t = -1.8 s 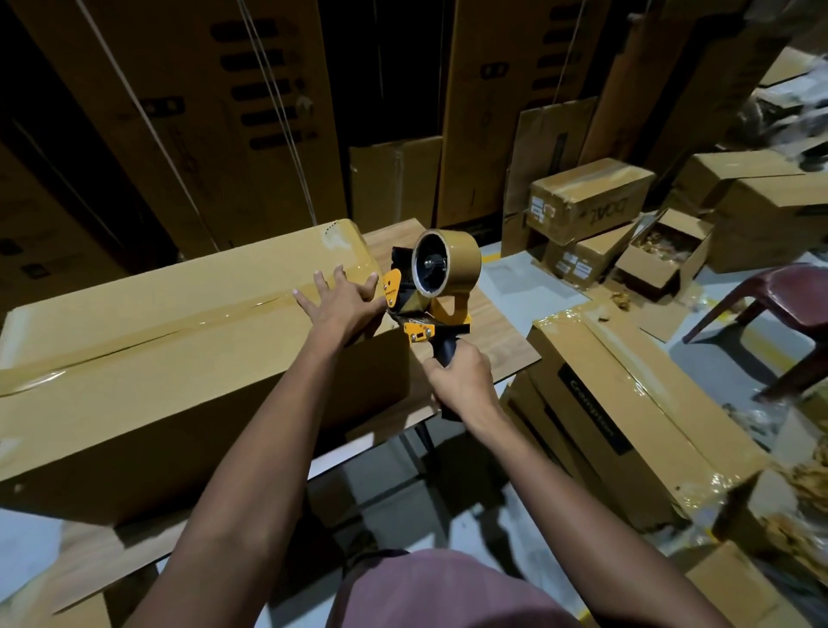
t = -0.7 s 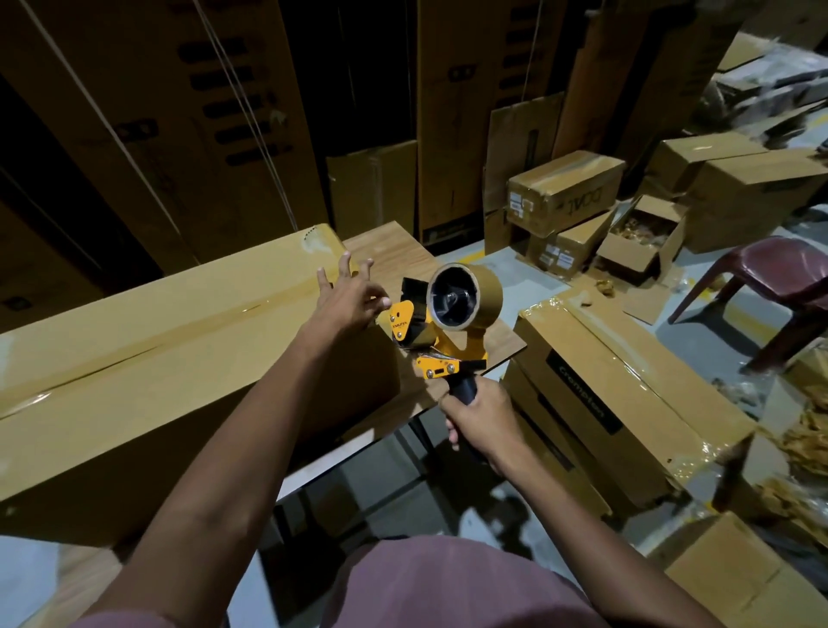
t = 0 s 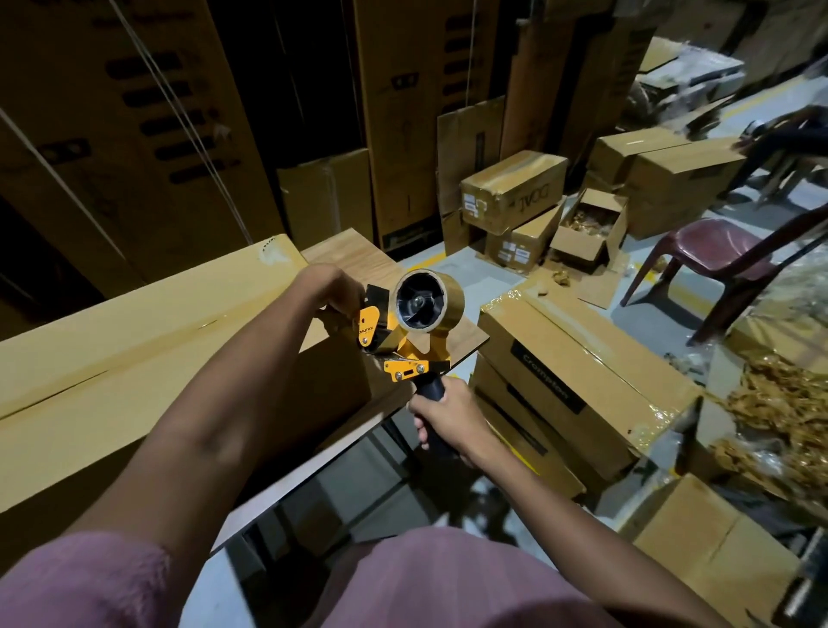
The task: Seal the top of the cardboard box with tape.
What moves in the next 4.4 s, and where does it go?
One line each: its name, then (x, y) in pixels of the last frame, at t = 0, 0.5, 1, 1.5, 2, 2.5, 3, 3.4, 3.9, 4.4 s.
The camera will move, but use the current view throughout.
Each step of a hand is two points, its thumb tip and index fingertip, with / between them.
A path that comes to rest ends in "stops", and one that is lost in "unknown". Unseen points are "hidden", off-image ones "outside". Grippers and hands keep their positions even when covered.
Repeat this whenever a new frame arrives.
yellow and black tape dispenser: (414, 341) (404, 345) (409, 349) (406, 345) (411, 358) (433, 354) (417, 341) (394, 328) (395, 325) (379, 314)
left hand: (343, 328)/(346, 326) (341, 321)/(350, 319) (345, 327)/(354, 323) (346, 324)/(355, 317) (357, 325)/(363, 325) (365, 345)/(366, 333) (372, 337)/(352, 271) (366, 333)/(331, 270) (328, 283)/(306, 263) (308, 272)/(294, 253)
right hand: (411, 405)/(418, 401) (406, 403)/(413, 401) (405, 409)/(412, 407) (403, 407)/(411, 405) (410, 414)/(419, 414) (418, 406)/(423, 408) (392, 384)/(395, 383) (375, 356)/(381, 360) (371, 362)/(383, 366) (326, 262)/(330, 253)

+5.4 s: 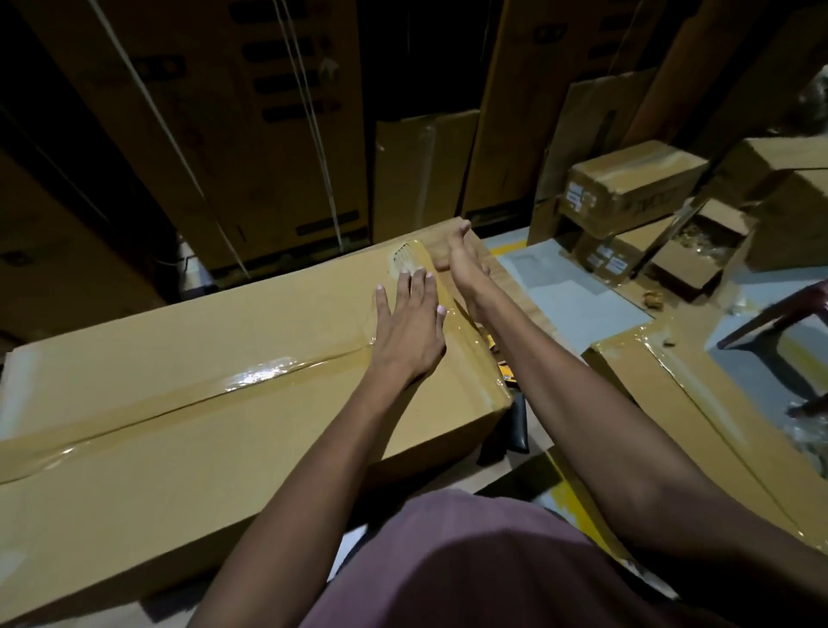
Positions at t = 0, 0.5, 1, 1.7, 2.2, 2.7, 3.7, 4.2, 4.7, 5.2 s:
long cardboard box: (246, 421) (246, 421) (246, 421) (246, 421) (246, 421) (246, 421) (246, 421) (246, 421) (241, 425) (267, 426)
left hand: (438, 305)/(426, 271) (435, 303)/(423, 270) (436, 307)/(426, 274) (440, 311)/(428, 276) (433, 311)/(410, 276) (431, 308)/(410, 274) (437, 311)/(417, 276) (436, 312)/(416, 279) (440, 361)/(424, 339) (374, 414)/(350, 382)
right hand: (461, 216)/(454, 248) (460, 259)/(432, 277) (528, 365)/(496, 373) (459, 321)/(464, 307) (423, 252)/(430, 244) (443, 300)/(454, 294) (426, 260)/(437, 242) (488, 381)/(477, 351) (501, 414)/(513, 364) (467, 391)/(437, 365)

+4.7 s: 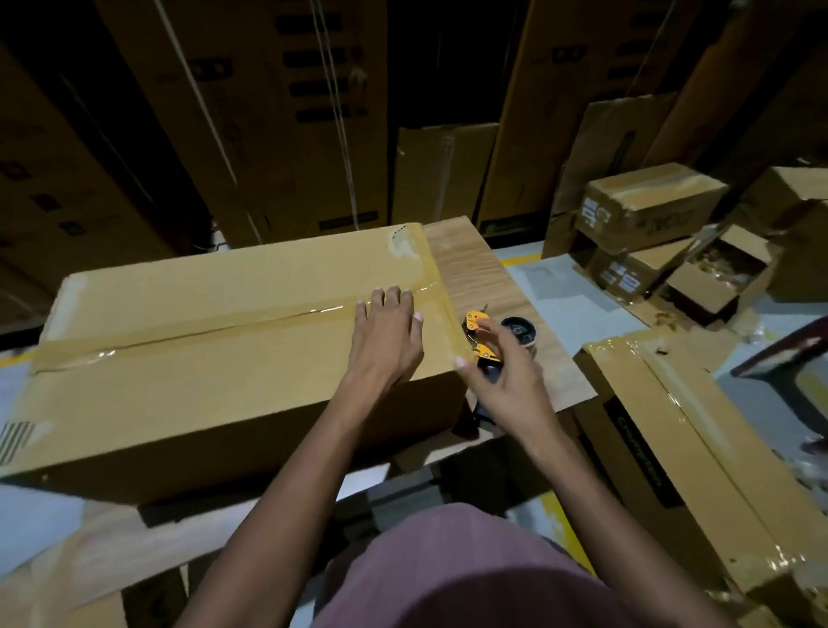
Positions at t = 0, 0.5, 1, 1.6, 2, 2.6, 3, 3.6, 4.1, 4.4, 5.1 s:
long cardboard box: (239, 356) (265, 359) (275, 347) (238, 351) (225, 341) (234, 331) (234, 331) (240, 342) (243, 340) (224, 327) (210, 342)
left hand: (415, 317)/(405, 301) (349, 350)/(333, 325) (282, 378)/(270, 345) (173, 355)/(154, 336) (125, 350)/(108, 329) (30, 382)/(44, 372) (26, 406)/(36, 396) (49, 369)/(8, 349) (118, 299)/(66, 264) (111, 299)/(76, 282) (164, 376)/(112, 426)
right hand: (456, 358)/(475, 322) (436, 347)/(412, 321) (395, 334)/(380, 303) (257, 371)/(288, 335) (295, 286)/(338, 272) (31, 383)/(64, 365) (20, 390)/(41, 358) (133, 431)/(146, 396) (148, 446)/(149, 425) (181, 393)/(197, 396) (246, 381)/(285, 345)

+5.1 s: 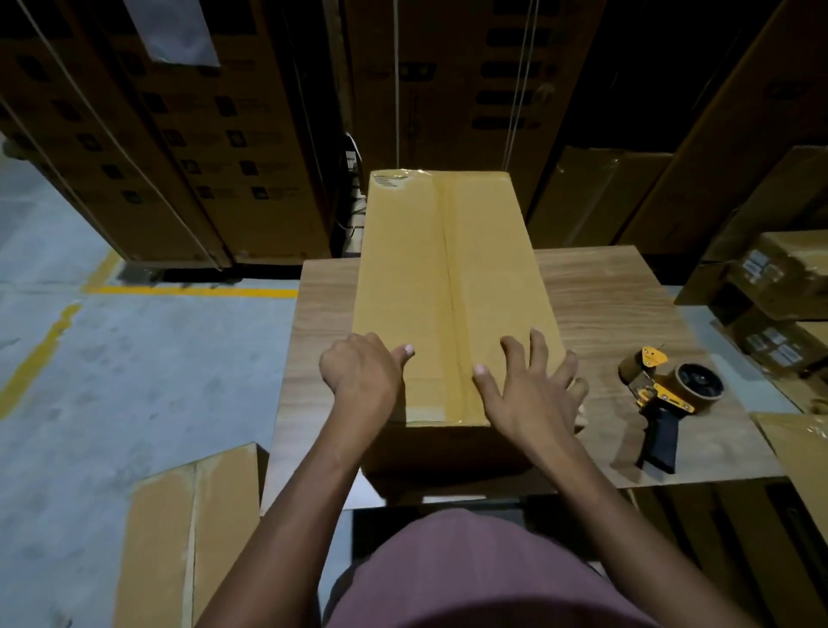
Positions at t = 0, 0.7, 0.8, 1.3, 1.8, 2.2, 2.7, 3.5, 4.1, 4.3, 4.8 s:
long cardboard box: (455, 324) (501, 309) (493, 316) (444, 313) (416, 386) (477, 391) (480, 357) (511, 337) stops
yellow and black tape dispenser: (668, 395) (668, 395) (668, 395) (668, 395) (668, 395) (664, 396) (677, 380) (722, 323) (756, 307) (726, 299) (693, 298)
left hand: (408, 344)/(367, 376) (559, 252)/(549, 253) (592, 271)/(587, 255) (559, 266)/(549, 251) (494, 273)/(456, 255) (631, 346)/(613, 326) (588, 275)/(575, 264) (621, 264)/(617, 276) (664, 297)/(661, 311) (654, 278)/(646, 285) (639, 269)/(629, 275)
right hand: (479, 366)/(505, 342) (483, 410)/(513, 367) (465, 454)/(500, 378) (584, 456)/(566, 383) (635, 381)/(643, 341) (649, 430)/(648, 440) (683, 405)/(674, 399) (709, 381)/(723, 357) (752, 359)/(756, 340) (722, 351)/(741, 330) (685, 349)/(699, 333)

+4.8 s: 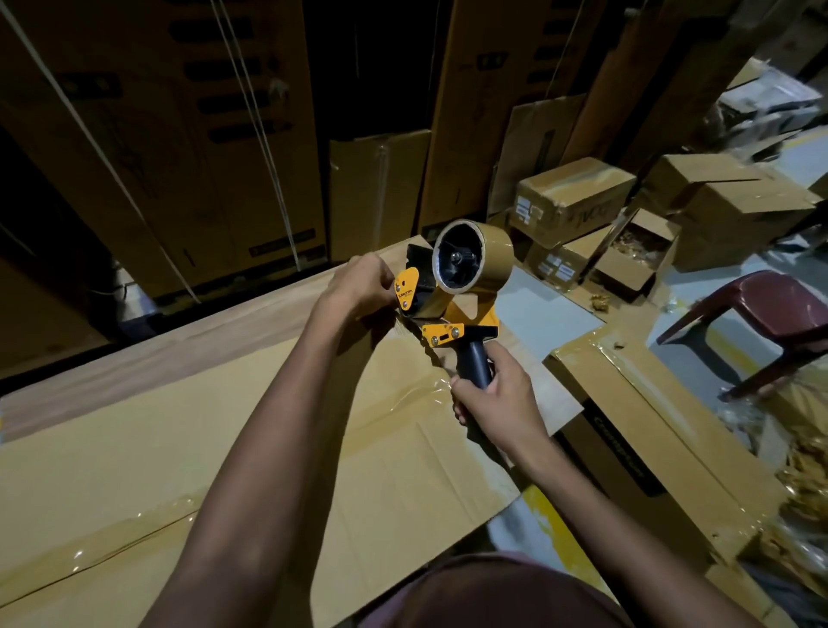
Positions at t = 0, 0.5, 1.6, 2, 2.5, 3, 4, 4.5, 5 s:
yellow and black tape dispenser: (455, 308) (451, 306) (475, 335) (483, 347) (543, 397) (557, 406) (537, 423) (533, 443) (525, 508)
left hand: (400, 294)/(393, 305) (394, 294)/(393, 295) (408, 299)/(410, 289) (427, 320)/(424, 312) (491, 355)/(489, 353) (518, 347)/(513, 349) (494, 356)/(507, 362) (490, 372)/(494, 382) (505, 385)/(513, 376)
right hand: (455, 382)/(459, 365) (451, 377)/(453, 359) (481, 416)/(486, 393) (488, 434)/(502, 420) (515, 493)/(531, 478) (498, 476)/(526, 467) (485, 481)/(490, 487) (479, 518)/(475, 516) (464, 603)/(469, 623)

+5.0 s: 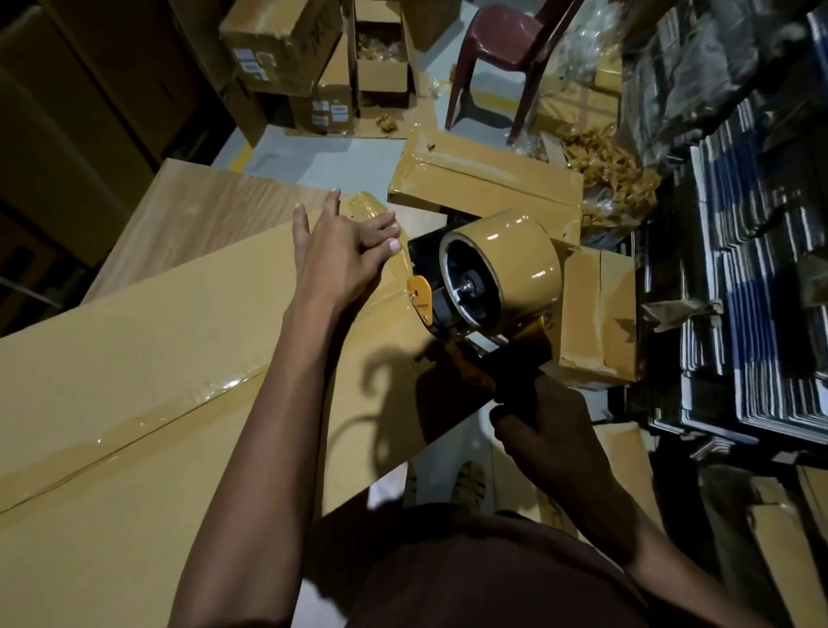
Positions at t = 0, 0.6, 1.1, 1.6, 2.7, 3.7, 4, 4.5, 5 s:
long cardboard box: (213, 414) (222, 418) (236, 418) (278, 462) (250, 552) (282, 521) (218, 494) (134, 522) outside
yellow and black tape dispenser: (483, 315) (499, 320) (500, 328) (526, 372) (536, 394) (551, 369) (502, 312) (412, 265) (319, 277)
left hand: (394, 236)/(392, 224) (414, 265)/(420, 261) (417, 305)/(412, 329) (434, 332)/(452, 349) (448, 354)/(460, 371) (463, 314)/(473, 316) (416, 280)/(412, 264) (335, 264)/(324, 252) (231, 304)/(220, 300)
right hand: (498, 412)/(512, 419) (511, 420)/(513, 425) (511, 428)/(512, 422) (539, 479)/(540, 470) (539, 495)/(547, 476) (509, 457)/(513, 432) (472, 400)/(475, 374) (421, 358)/(412, 329) (363, 362)/(355, 335)

